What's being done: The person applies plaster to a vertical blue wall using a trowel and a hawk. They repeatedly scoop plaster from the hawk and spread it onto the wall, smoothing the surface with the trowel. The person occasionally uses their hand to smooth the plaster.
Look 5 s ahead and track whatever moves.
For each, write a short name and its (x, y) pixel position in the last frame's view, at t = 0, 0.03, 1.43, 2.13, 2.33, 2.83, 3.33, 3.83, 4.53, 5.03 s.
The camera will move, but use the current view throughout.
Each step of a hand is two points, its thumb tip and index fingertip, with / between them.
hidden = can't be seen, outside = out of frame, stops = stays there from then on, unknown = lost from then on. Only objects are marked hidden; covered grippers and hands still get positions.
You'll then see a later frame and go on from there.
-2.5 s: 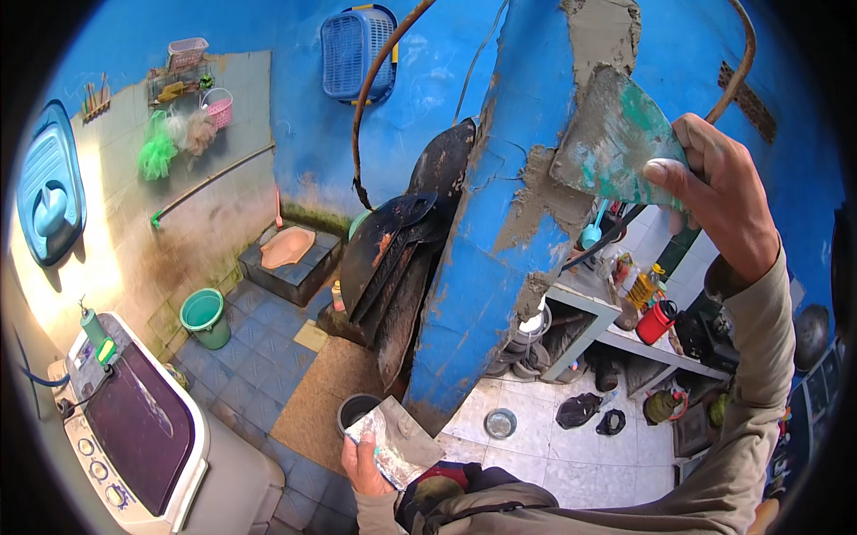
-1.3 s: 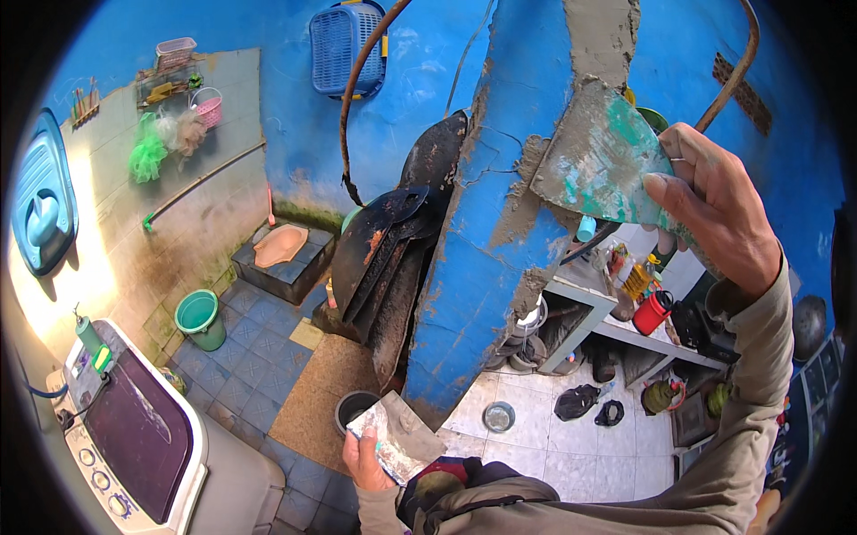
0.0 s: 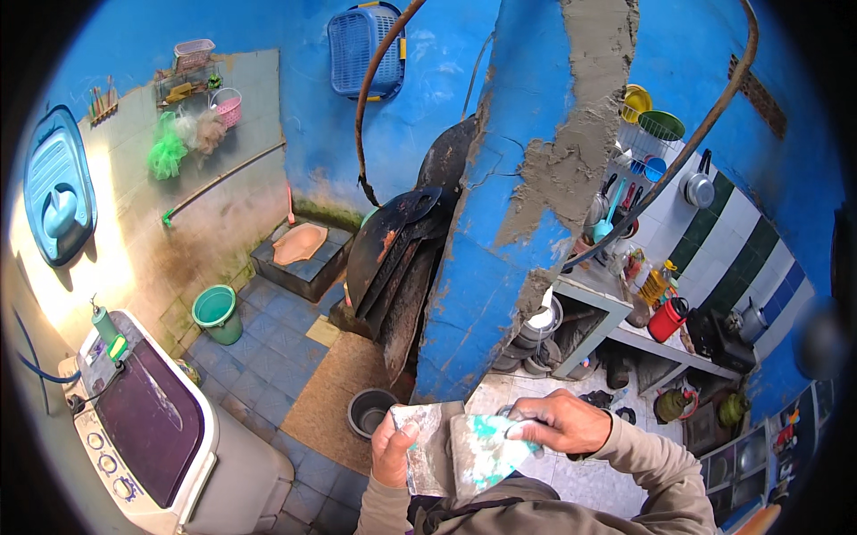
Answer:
green-stained plastering trowel: (490, 449) (495, 442) (587, 213) (574, 201) (555, 222) (556, 202) (571, 210) (529, 313) (530, 272) (546, 231)
square metal plaster hawk: (427, 444) (427, 443) (422, 438) (421, 438) (420, 440) (419, 439) (413, 440) (408, 444) (400, 442) (399, 440)
left hand: (408, 424)/(418, 404) (404, 427)/(414, 407) (398, 423)/(404, 405) (396, 424)/(402, 407) (395, 425)/(401, 407) (393, 427)/(399, 407) (388, 428)/(392, 409) (383, 432)/(385, 411) (378, 431)/(377, 407) (376, 429)/(375, 405)
right hand: (514, 430)/(513, 425) (523, 424)/(523, 418) (635, 272)/(619, 201) (633, 274)/(610, 191) (613, 276)/(584, 202) (616, 261)/(586, 189) (623, 268)/(596, 208) (589, 336)/(547, 292) (589, 312)/(554, 253) (607, 285)/(576, 216)

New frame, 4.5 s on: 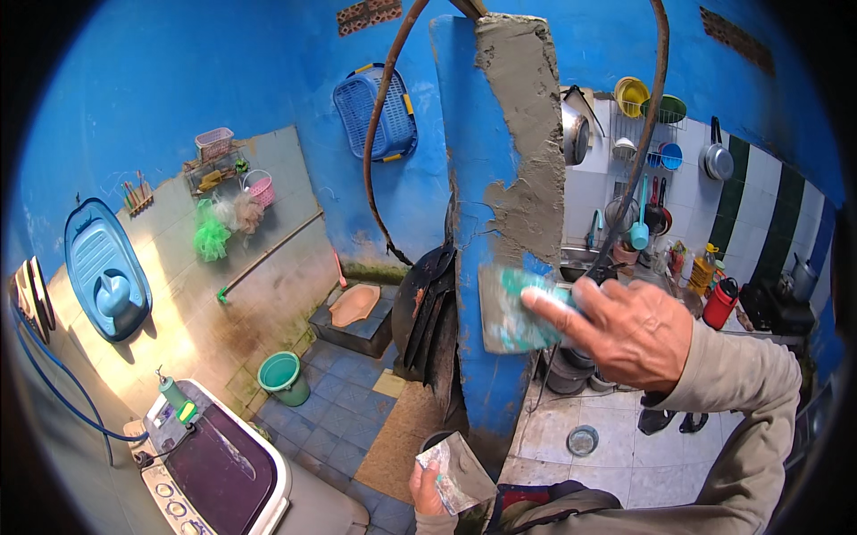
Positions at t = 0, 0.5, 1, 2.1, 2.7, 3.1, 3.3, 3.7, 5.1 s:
green-stained plastering trowel: (525, 309) (531, 272) (559, 182) (553, 287) (544, 178) (549, 339) (542, 405) (520, 424) (531, 392)
square metal plaster hawk: (457, 473) (456, 473) (460, 470) (463, 468) (468, 466) (449, 444) (442, 423) (438, 423) (457, 448)
left hand: (434, 465)/(434, 445) (433, 464)/(432, 443) (436, 463)/(436, 442) (441, 461)/(440, 439) (444, 459)/(448, 441) (423, 438)/(423, 418) (409, 420)/(404, 390) (411, 420)/(407, 396) (437, 442)/(440, 430)
right hand: (589, 332)/(541, 289) (601, 304)/(550, 253) (623, 224)/(578, 159) (610, 309)/(567, 265) (612, 225)/(571, 163) (611, 370)/(574, 324) (601, 410)/(561, 392) (583, 425)/(536, 412) (599, 400)/(563, 384)

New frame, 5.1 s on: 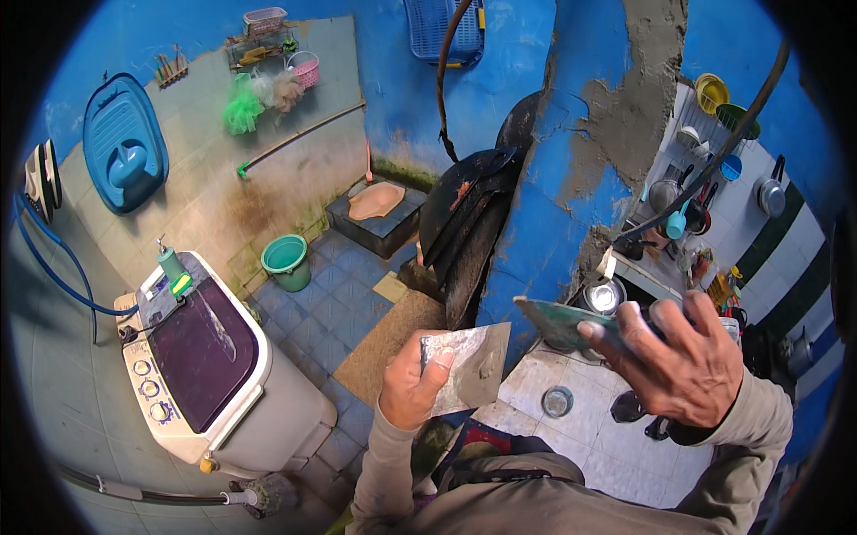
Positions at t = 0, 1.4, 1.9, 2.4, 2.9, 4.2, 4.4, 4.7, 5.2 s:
green-stained plastering trowel: (569, 325) outside (634, 7) (626, 76) outside (656, 56) (670, 2) (657, 28) outside
square metal plaster hawk: (466, 366) (451, 354) (450, 355) (448, 356) (454, 359) (451, 362) stops
left hand: (448, 353)/(452, 340) (428, 340)/(436, 326) (428, 343)/(437, 329) (429, 346)/(437, 330) (435, 338)/(436, 316) (430, 344)/(434, 320) (432, 345)/(432, 318) (434, 345)/(435, 319) (435, 348)/(438, 327)
right hand: (634, 359)/(606, 327) (631, 65)/outside (630, 88)/(664, 8) (619, 162)/(653, 65) (659, 80)/outside (643, 142)/(669, 59) (651, 70)/(677, 7) (639, 105)/(666, 31) (642, 69)/outside

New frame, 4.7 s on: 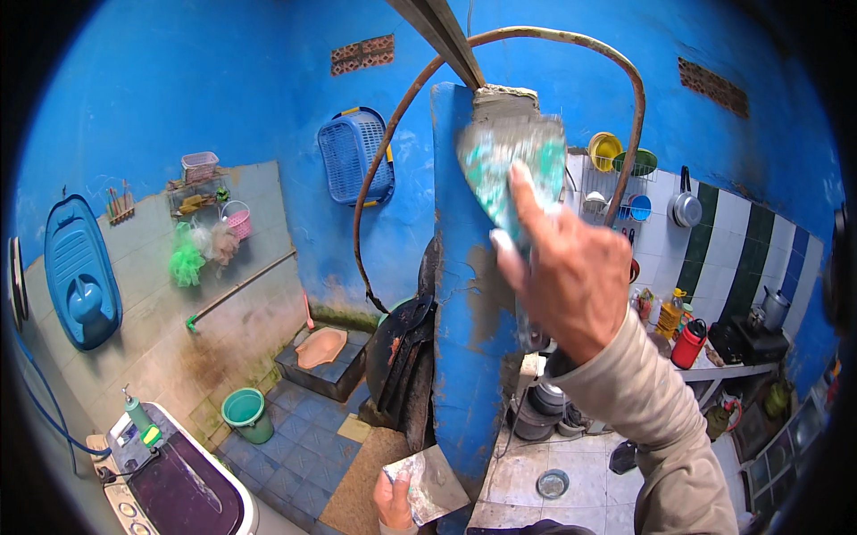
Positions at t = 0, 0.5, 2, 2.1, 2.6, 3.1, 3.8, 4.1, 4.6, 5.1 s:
green-stained plastering trowel: (514, 171) (507, 140) (552, 186) (533, 159) (510, 136) (519, 143) (680, 282) (624, 151) (542, 78) (534, 75)
square metal plaster hawk: (427, 484) (430, 486) (413, 463) (421, 461) (420, 460) (422, 461) (410, 474) (395, 483) (407, 509) (412, 508)
left hand: (405, 475)/(399, 454) (406, 477)/(403, 459) (378, 465)/(378, 456) (390, 461)/(389, 453) (391, 457)/(392, 446) (392, 458)/(398, 450) (382, 468)/(380, 454) (366, 481)/(356, 464) (378, 518)/(373, 505) (384, 514)/(375, 503)
right hand: (511, 246)/(522, 171) (507, 216)/(511, 138) (562, 266)/(561, 181) (542, 235)/(546, 150) (509, 210)/(515, 137) (523, 219)/(525, 143) (681, 327)/(688, 258) (636, 188)/(637, 147) (580, 114)/(565, 86) (576, 102)/(557, 77)

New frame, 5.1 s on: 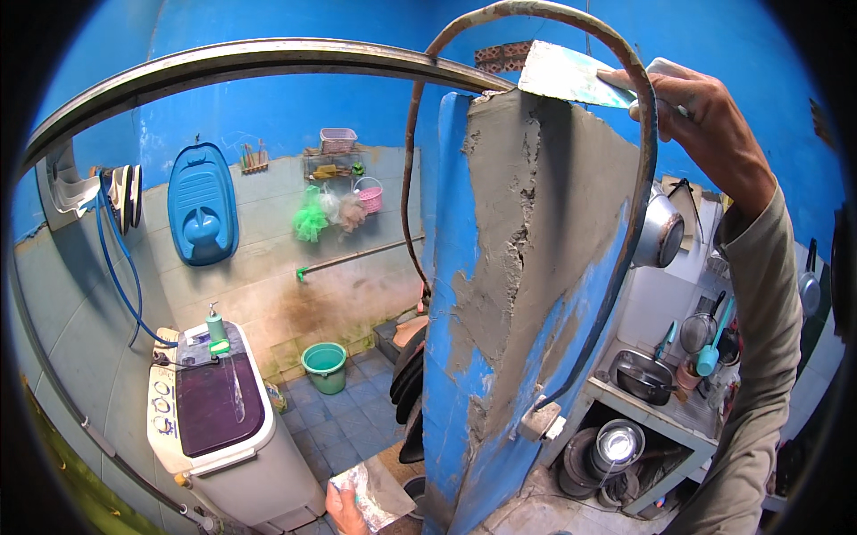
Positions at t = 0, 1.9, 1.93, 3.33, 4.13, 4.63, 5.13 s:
green-stained plastering trowel: (576, 78) (587, 136) (589, 136) (573, 114) (581, 82) (591, 81) (586, 93)
right hand: (631, 111)/(612, 80) (635, 185)/(618, 135) (635, 186)/(619, 137) (608, 162)/(595, 114) (633, 123)/(618, 93) (645, 110)/(627, 88) (642, 107)/(638, 95)

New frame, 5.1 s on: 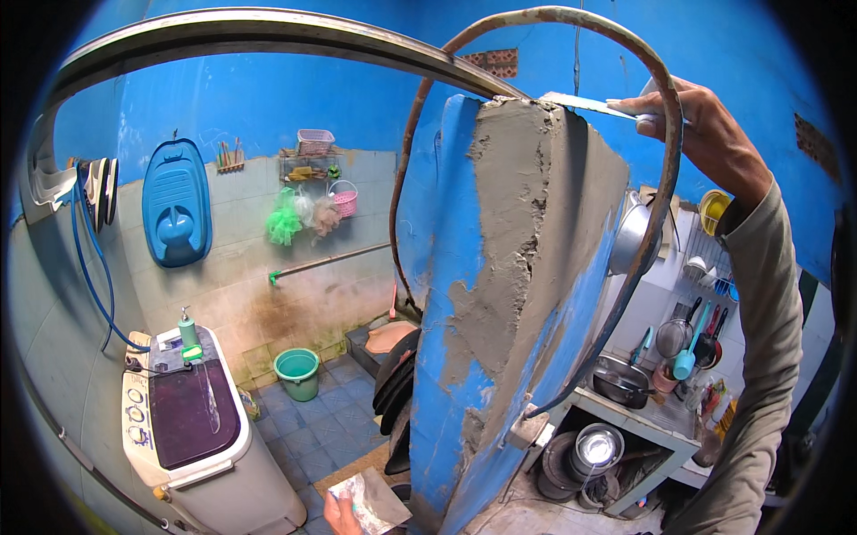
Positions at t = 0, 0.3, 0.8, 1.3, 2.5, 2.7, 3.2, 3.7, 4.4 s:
green-stained plastering trowel: (589, 104) (576, 89) (596, 99) (599, 102) (619, 94) (686, 83) (684, 278) outside (676, 84)
thick brown cable: (583, 17) (583, 17) (583, 17) (583, 17) (583, 17) (583, 17) (583, 17) (590, 42) (613, 89)
right hand: (643, 122)/(639, 110) (638, 104)/(633, 94) (644, 108)/(639, 101) (654, 120)/(649, 106) (670, 146)/(651, 101) (738, 149)/(730, 98) (707, 385)/(744, 265) (619, 58)/(633, 96) (664, 115)/(666, 128)

